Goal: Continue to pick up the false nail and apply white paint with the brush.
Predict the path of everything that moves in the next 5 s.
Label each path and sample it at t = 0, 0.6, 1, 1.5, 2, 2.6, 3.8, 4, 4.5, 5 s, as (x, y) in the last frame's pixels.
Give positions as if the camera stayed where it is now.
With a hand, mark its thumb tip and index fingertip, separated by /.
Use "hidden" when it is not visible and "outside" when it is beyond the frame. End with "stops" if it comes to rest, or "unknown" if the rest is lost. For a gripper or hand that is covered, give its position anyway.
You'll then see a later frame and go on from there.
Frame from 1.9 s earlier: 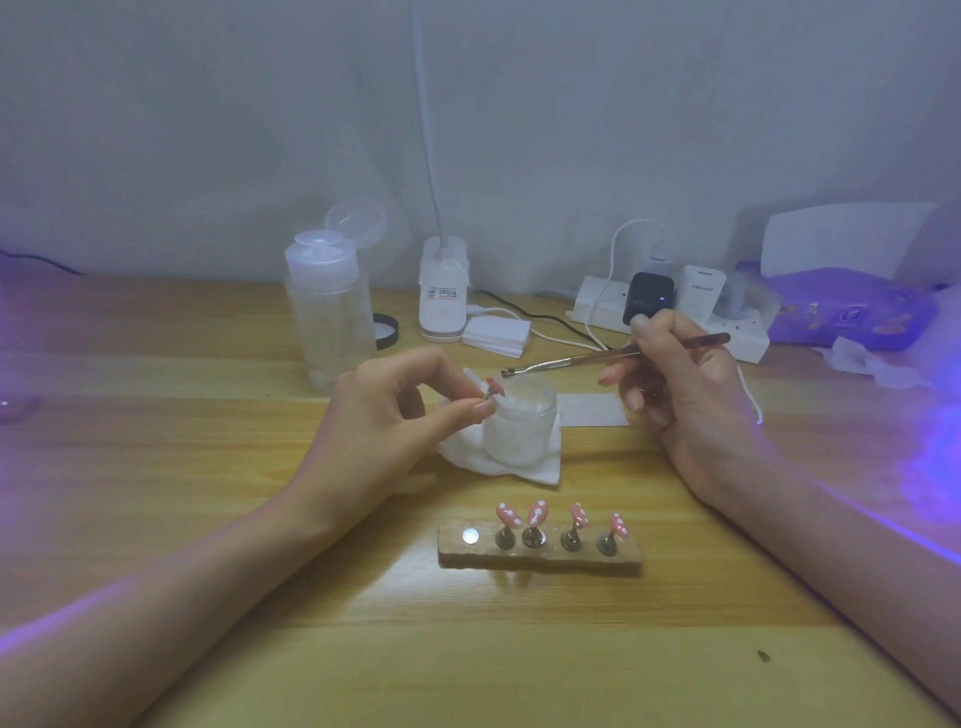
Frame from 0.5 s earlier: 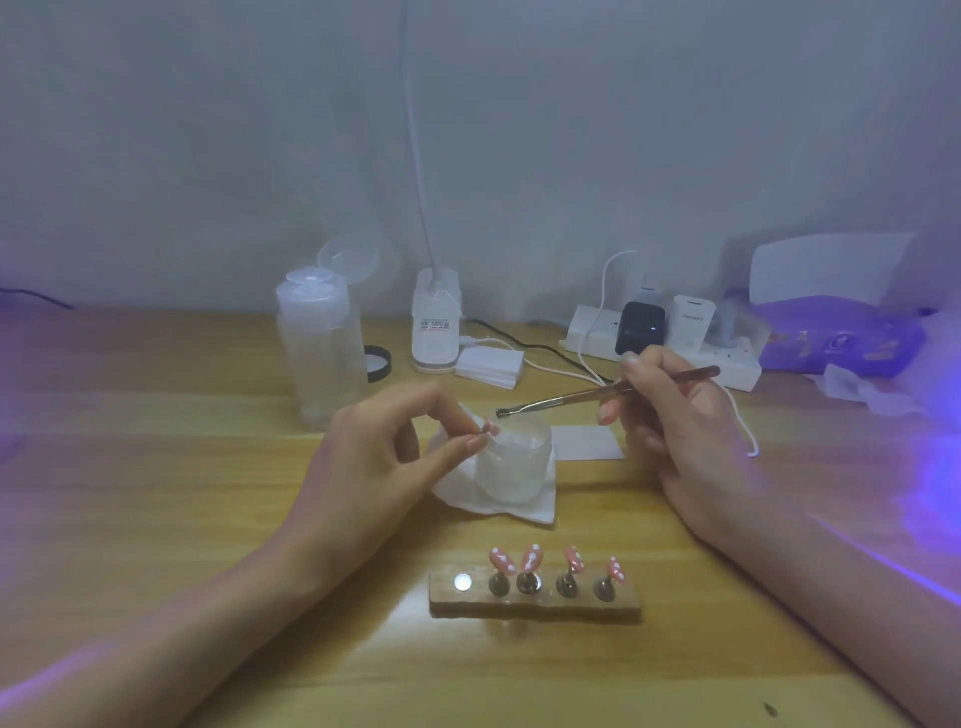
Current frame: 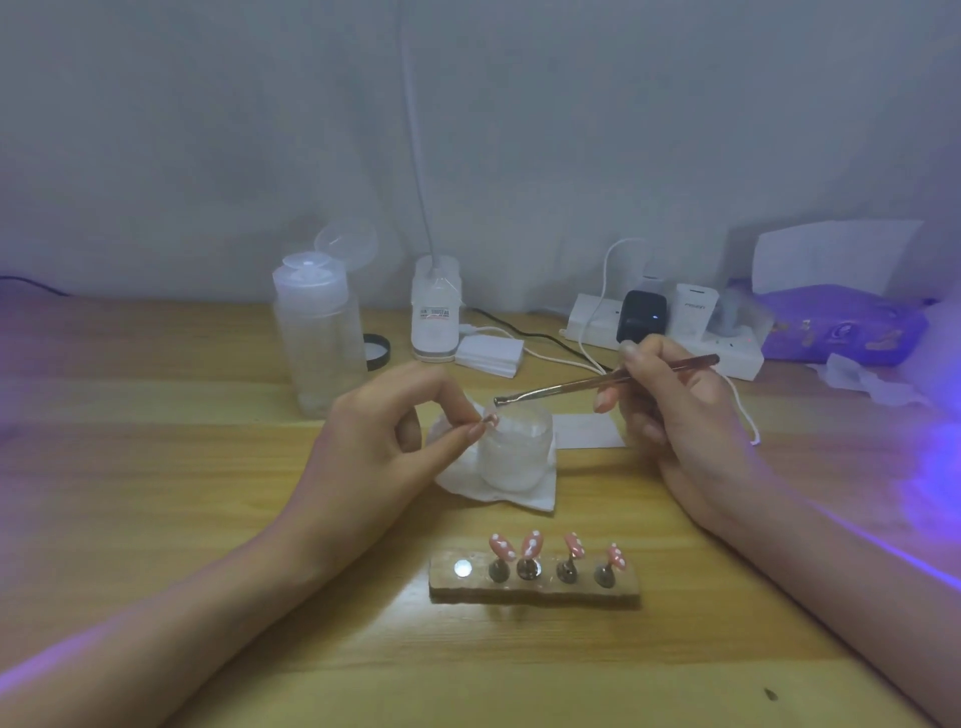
brown-handled nail brush: (607, 380) (604, 381) (607, 385) (600, 385) (612, 378) (612, 388) (652, 357) (662, 383) (648, 355) (613, 373)
right hand: (622, 336)/(641, 379) (624, 340)/(644, 379) (618, 340)/(640, 379) (611, 343)/(636, 382) (620, 337)/(648, 379) (619, 345)/(644, 382) (659, 321)/(679, 345) (665, 365)/(667, 360) (662, 317)/(658, 335) (637, 343)/(639, 365)

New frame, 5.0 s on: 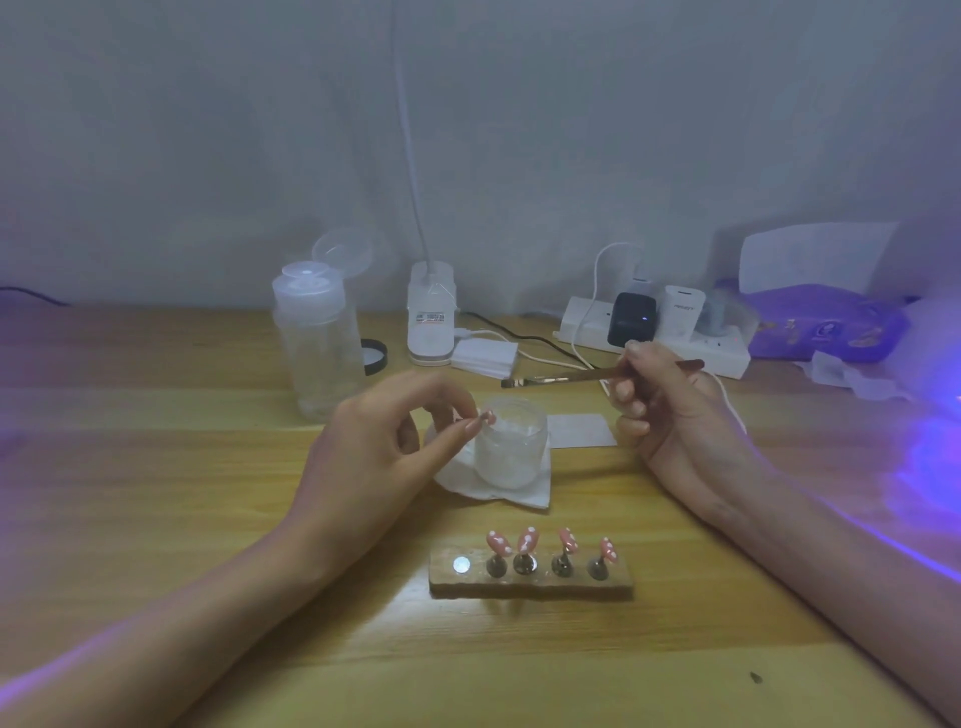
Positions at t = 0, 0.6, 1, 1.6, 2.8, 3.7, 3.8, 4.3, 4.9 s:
brown-handled nail brush: (604, 374) (590, 384) (588, 385) (586, 384) (590, 386) (591, 389) (595, 385) (594, 389) (600, 382)
left hand: (491, 419)/(474, 427) (468, 426)/(472, 430) (466, 427)/(468, 436) (469, 428)/(464, 438) (479, 427)/(460, 440) stops

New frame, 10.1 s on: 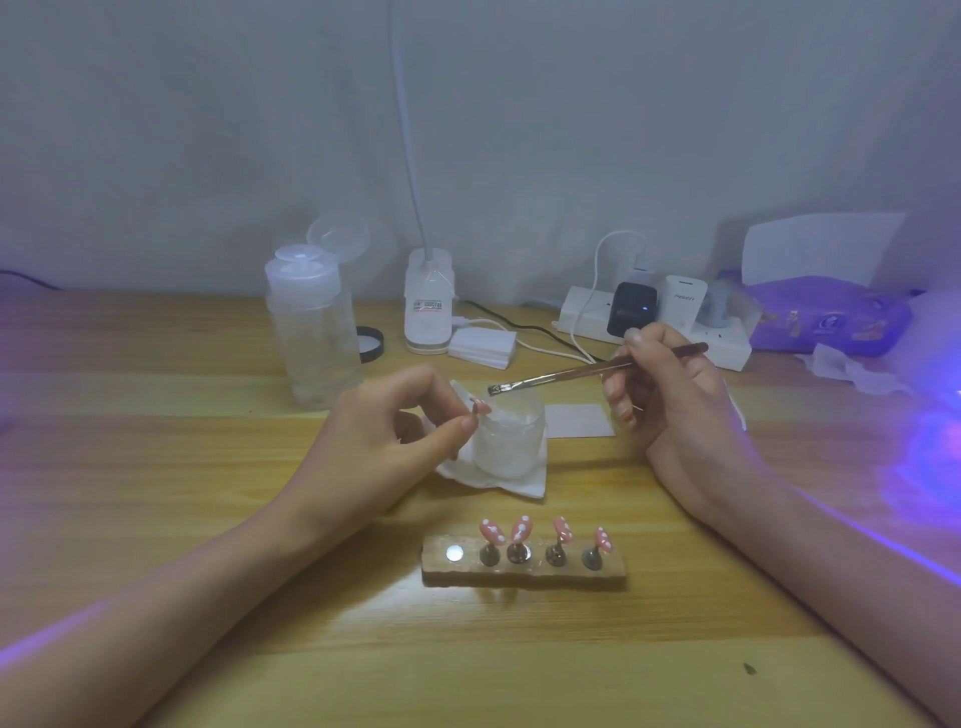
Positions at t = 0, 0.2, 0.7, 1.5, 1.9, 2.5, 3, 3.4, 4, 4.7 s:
brown-handled nail brush: (598, 369) (594, 378) (586, 376) (599, 375) (590, 374) (585, 376) (605, 372) (601, 371) (613, 369) (626, 367)
pink dotted false nail on metal stand: (480, 408) (481, 406) (480, 410) (481, 409) (483, 411) (485, 414) (485, 415) (487, 416) (468, 388) (445, 486)
left hand: (474, 418)/(457, 435) (474, 419)/(457, 438) (476, 424)/(459, 436) (477, 421)/(459, 438) (475, 422)/(458, 439) (477, 423)/(460, 438) (479, 417)/(470, 426) (483, 418)/(472, 427) (463, 390)/(461, 405) (470, 507)/(455, 496)
right hand: (624, 331)/(629, 362) (614, 337)/(627, 368) (620, 332)/(625, 367) (622, 333)/(633, 366) (618, 335)/(624, 367) (614, 331)/(623, 366) (633, 328)/(640, 359) (629, 328)/(636, 362) (638, 330)/(653, 359) (650, 330)/(653, 354)

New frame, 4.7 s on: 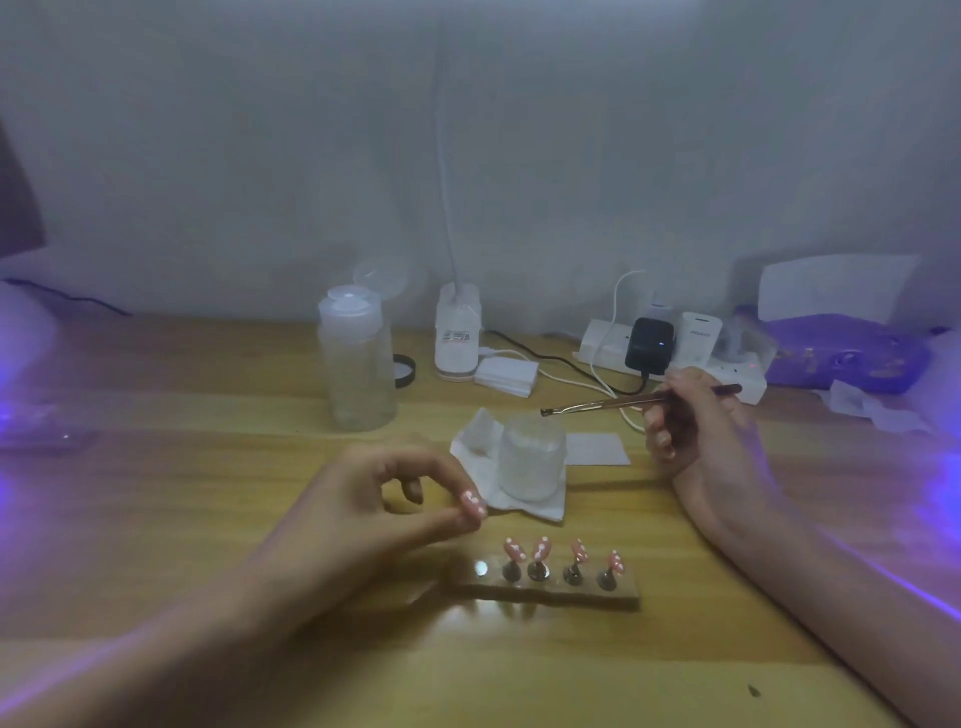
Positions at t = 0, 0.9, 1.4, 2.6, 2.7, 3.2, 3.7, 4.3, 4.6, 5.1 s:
brown-handled nail brush: (641, 401) (642, 396) (642, 396) (613, 410) (611, 409) (633, 399) (636, 400) (615, 405) stops
pink dotted false nail on metal stand: (473, 506) (468, 554) stops
pink dotted false nail on metal stand: (514, 552) (514, 552) (514, 552) (491, 378) (495, 381) (492, 412) (502, 423) (509, 431) stops
left hand: (496, 525)/(482, 515) (485, 580)/(489, 565) (483, 572)/(479, 566) (501, 395)/(500, 398) (505, 397)/(503, 400) (485, 423)/(488, 417) (499, 432)/(494, 427) (496, 440)/(494, 444) stops
right hand: (664, 366)/(666, 390) (663, 369)/(665, 387) (663, 367)/(664, 388) (604, 374)/(618, 413) (600, 375)/(613, 412) (655, 352)/(659, 391) (669, 363)/(660, 393) (648, 368)/(644, 398) stops

